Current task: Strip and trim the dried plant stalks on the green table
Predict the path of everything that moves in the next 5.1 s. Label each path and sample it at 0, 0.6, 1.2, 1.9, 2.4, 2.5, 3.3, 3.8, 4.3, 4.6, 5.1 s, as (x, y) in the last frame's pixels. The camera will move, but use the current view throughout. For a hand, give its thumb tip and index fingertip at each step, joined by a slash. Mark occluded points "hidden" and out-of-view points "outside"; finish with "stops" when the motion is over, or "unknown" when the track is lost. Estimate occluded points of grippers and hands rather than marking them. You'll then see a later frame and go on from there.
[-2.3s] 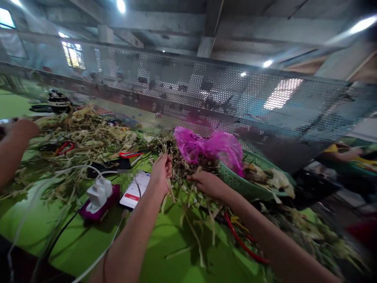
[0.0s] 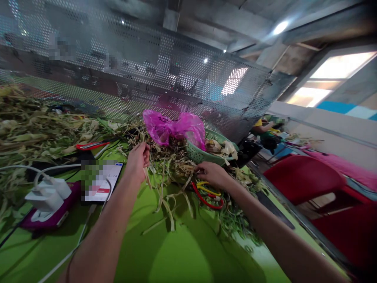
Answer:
bunch of dried plant stalks: (145, 160) (151, 161) (164, 164) (171, 169) (181, 184) (182, 185) (174, 177) (170, 168) (174, 174) (173, 166) (172, 174)
thin dark binding strand: (192, 176) (202, 165) (178, 157) (181, 162) (194, 173) (195, 173) (183, 169) (174, 160) (182, 165) (180, 159) (180, 166)
left hand: (148, 141)/(148, 149) (157, 144)/(157, 152) (173, 150)/(176, 156) (175, 160)/(178, 166) (189, 185)/(189, 192) (193, 183)/(193, 190) (179, 172)/(178, 181) (173, 156)/(173, 162) (182, 173)/(184, 177) (178, 156)/(180, 161) (179, 171)/(179, 177)
right hand: (200, 175)/(196, 173) (207, 161)/(209, 160) (182, 159)/(183, 160) (188, 162)/(188, 162) (197, 164)/(197, 166) (197, 161)/(197, 162) (189, 166)/(185, 170) (182, 166)/(176, 165) (189, 164)/(185, 165) (186, 160)/(183, 162) (185, 167)/(181, 170)

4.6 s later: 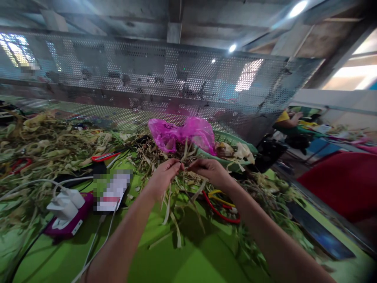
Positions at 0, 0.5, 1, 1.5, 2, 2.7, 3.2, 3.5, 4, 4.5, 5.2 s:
bunch of dried plant stalks: (177, 175) (177, 183) (175, 174) (182, 176) (184, 181) (185, 184) (186, 185) (185, 184) (182, 188) (179, 187) (185, 185)
thin dark binding strand: (183, 167) (185, 175) (178, 167) (186, 164) (185, 168) (186, 169) (186, 170) (186, 170) (183, 173) (183, 171) (183, 167)
left hand: (181, 164)/(184, 169) (184, 180)/(185, 186) (177, 163)/(180, 166) (182, 172)/(186, 160) (182, 167)/(182, 171) (184, 172)/(185, 171) (187, 176)/(186, 175) (185, 173)/(184, 171) (183, 175)/(182, 172) (180, 175)/(184, 170) (180, 172)/(186, 169)
right hand: (190, 168)/(188, 170) (189, 175)/(185, 179) (182, 172)/(178, 173) (187, 164)/(186, 170) (187, 167)/(188, 172) (188, 169)/(188, 175) (192, 172)/(186, 170) (190, 171)/(187, 173) (188, 176)/(187, 177) (187, 174)/(184, 171) (186, 171)/(183, 166)

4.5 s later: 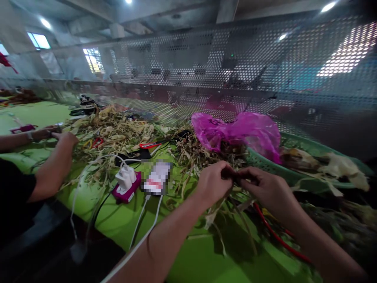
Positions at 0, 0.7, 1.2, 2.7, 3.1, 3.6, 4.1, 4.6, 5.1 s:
bunch of dried plant stalks: (226, 191) (235, 191) (233, 189) (237, 190) (234, 190) (235, 192) stops
left hand: (229, 179)/(235, 174) (230, 175)/(238, 174) (232, 176)/(238, 175) (237, 173)/(235, 172) (237, 175)/(240, 175) (236, 180)/(239, 178) (233, 182)/(235, 179) (234, 179)/(229, 172) (237, 180)/(229, 172)
right hand: (238, 179)/(234, 175) (239, 176)/(234, 170) (241, 179)/(238, 174) (244, 171)/(245, 173) (241, 172)/(241, 175) (245, 173)/(247, 177) (242, 173)/(240, 178) (240, 174)/(234, 175) (240, 175)/(233, 175)

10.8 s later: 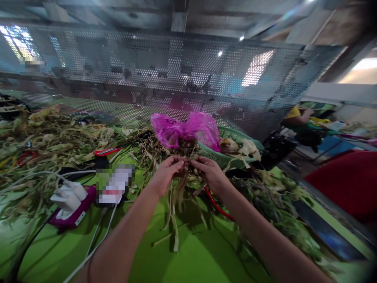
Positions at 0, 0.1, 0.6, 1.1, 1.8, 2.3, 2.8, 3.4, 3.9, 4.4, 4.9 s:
bunch of dried plant stalks: (183, 175) (181, 176) (180, 177) (179, 178) (174, 177) (172, 175) (173, 175) (173, 172) (176, 174) (177, 174) (173, 171)
scissors with red and yellow handles: (214, 197) (214, 197) (214, 197) (214, 197) (214, 194) (220, 195) (248, 203) (215, 200) (198, 189) (199, 188) (215, 192)
left hand: (186, 162)/(184, 162) (185, 162)/(183, 163) (188, 167)/(186, 168) (185, 165)/(185, 169) (181, 161)/(180, 162) (176, 160)/(175, 161) (174, 159)/(174, 160) (174, 157)/(174, 159) (177, 159)/(177, 160) (178, 160)/(178, 161) (174, 157)/(174, 158)
right hand: (191, 162)/(190, 163) (192, 162)/(190, 162) (190, 162)/(186, 163) (188, 168)/(188, 169) (228, 204)/(221, 199) (242, 209)/(219, 188) (253, 225)/(231, 191) (215, 202)/(201, 193) (199, 188)/(197, 204) (198, 184)/(189, 189) (211, 193)/(209, 197)

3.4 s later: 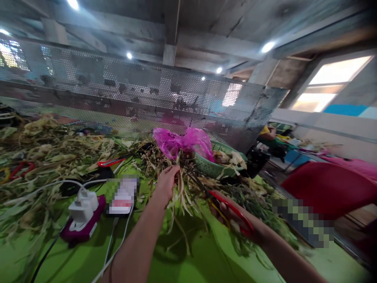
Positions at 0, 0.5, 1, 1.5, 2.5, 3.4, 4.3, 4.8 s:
bunch of dried plant stalks: (180, 180) (183, 182) (183, 182) (180, 179) (186, 182) (202, 172) (193, 167) (197, 167)
scissors with red and yellow handles: (219, 202) (205, 193) (205, 193) (218, 196) (212, 194) (213, 207) stops
left hand: (181, 167)/(180, 168) (184, 168)/(182, 169) (184, 169)/(183, 170) (181, 167)/(180, 168) (187, 170)/(184, 171) (188, 166)/(183, 167) (196, 173)/(196, 176) (193, 176)/(194, 179)
right hand: (221, 202)/(206, 198) (207, 192)/(205, 206) (206, 189)/(197, 194) (216, 196)/(213, 201) (209, 194)/(205, 199) (208, 164)/(201, 163) (203, 174)/(201, 181) (210, 169)/(209, 169)

